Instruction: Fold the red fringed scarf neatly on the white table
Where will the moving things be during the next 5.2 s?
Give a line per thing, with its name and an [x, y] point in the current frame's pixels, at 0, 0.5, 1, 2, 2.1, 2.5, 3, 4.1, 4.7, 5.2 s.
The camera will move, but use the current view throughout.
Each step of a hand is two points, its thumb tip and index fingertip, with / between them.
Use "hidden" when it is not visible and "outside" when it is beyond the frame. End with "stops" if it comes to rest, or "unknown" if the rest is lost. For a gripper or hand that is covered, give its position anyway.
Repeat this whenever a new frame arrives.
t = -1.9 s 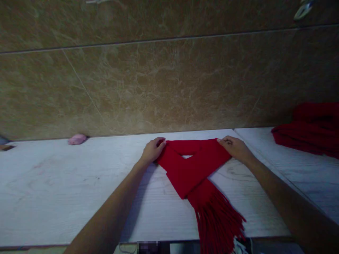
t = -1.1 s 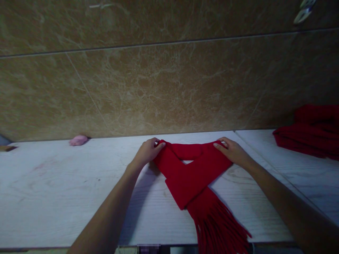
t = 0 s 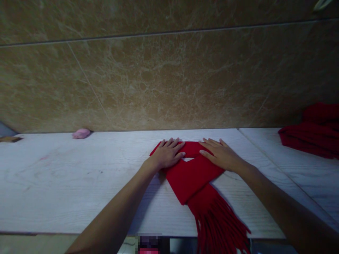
left hand: [185, 153]/[184, 143] [179, 149]/[180, 141] stops

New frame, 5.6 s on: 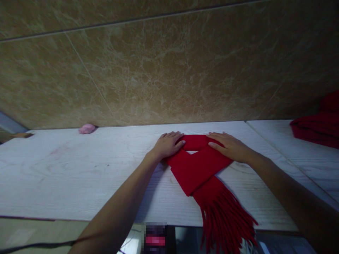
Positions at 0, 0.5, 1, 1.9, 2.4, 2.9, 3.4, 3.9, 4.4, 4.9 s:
left hand: [184, 142]/[183, 135] [184, 142]/[183, 135] [184, 142]/[183, 135] [184, 141]/[183, 134] [185, 142]/[184, 135] [185, 142]/[184, 135] [185, 142]/[184, 136] [184, 141]/[184, 135] [173, 129]/[172, 134] [167, 130]/[162, 136]
right hand: [208, 144]/[204, 137] [208, 144]/[204, 137] [208, 144]/[204, 137] [208, 144]/[205, 136] [208, 145]/[205, 136] [209, 144]/[205, 137] [209, 144]/[205, 137] [210, 144]/[205, 138] [231, 124]/[237, 135] [229, 128]/[245, 139]

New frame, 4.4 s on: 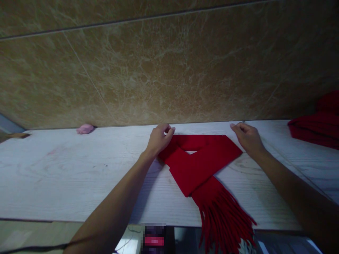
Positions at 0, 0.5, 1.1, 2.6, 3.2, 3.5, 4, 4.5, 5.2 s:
left hand: [172, 129]/[171, 135] [166, 130]/[161, 136] [165, 133]/[165, 135] stops
right hand: [230, 124]/[236, 135] [228, 128]/[243, 139] [219, 133]/[224, 138] [217, 137]/[218, 137] stops

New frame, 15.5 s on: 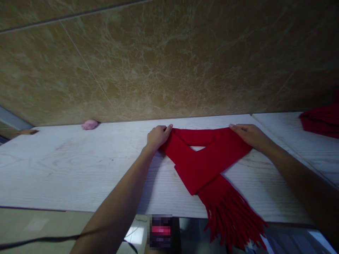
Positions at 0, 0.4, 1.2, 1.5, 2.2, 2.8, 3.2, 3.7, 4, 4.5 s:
left hand: [172, 125]/[168, 136] [172, 126]/[168, 135] [172, 126]/[168, 134] [172, 125]/[168, 134] [169, 125]/[166, 132] [186, 135]/[183, 127] [188, 138]/[185, 130] [192, 138]/[191, 129] [238, 230]/[246, 200] [228, 224]/[251, 211]

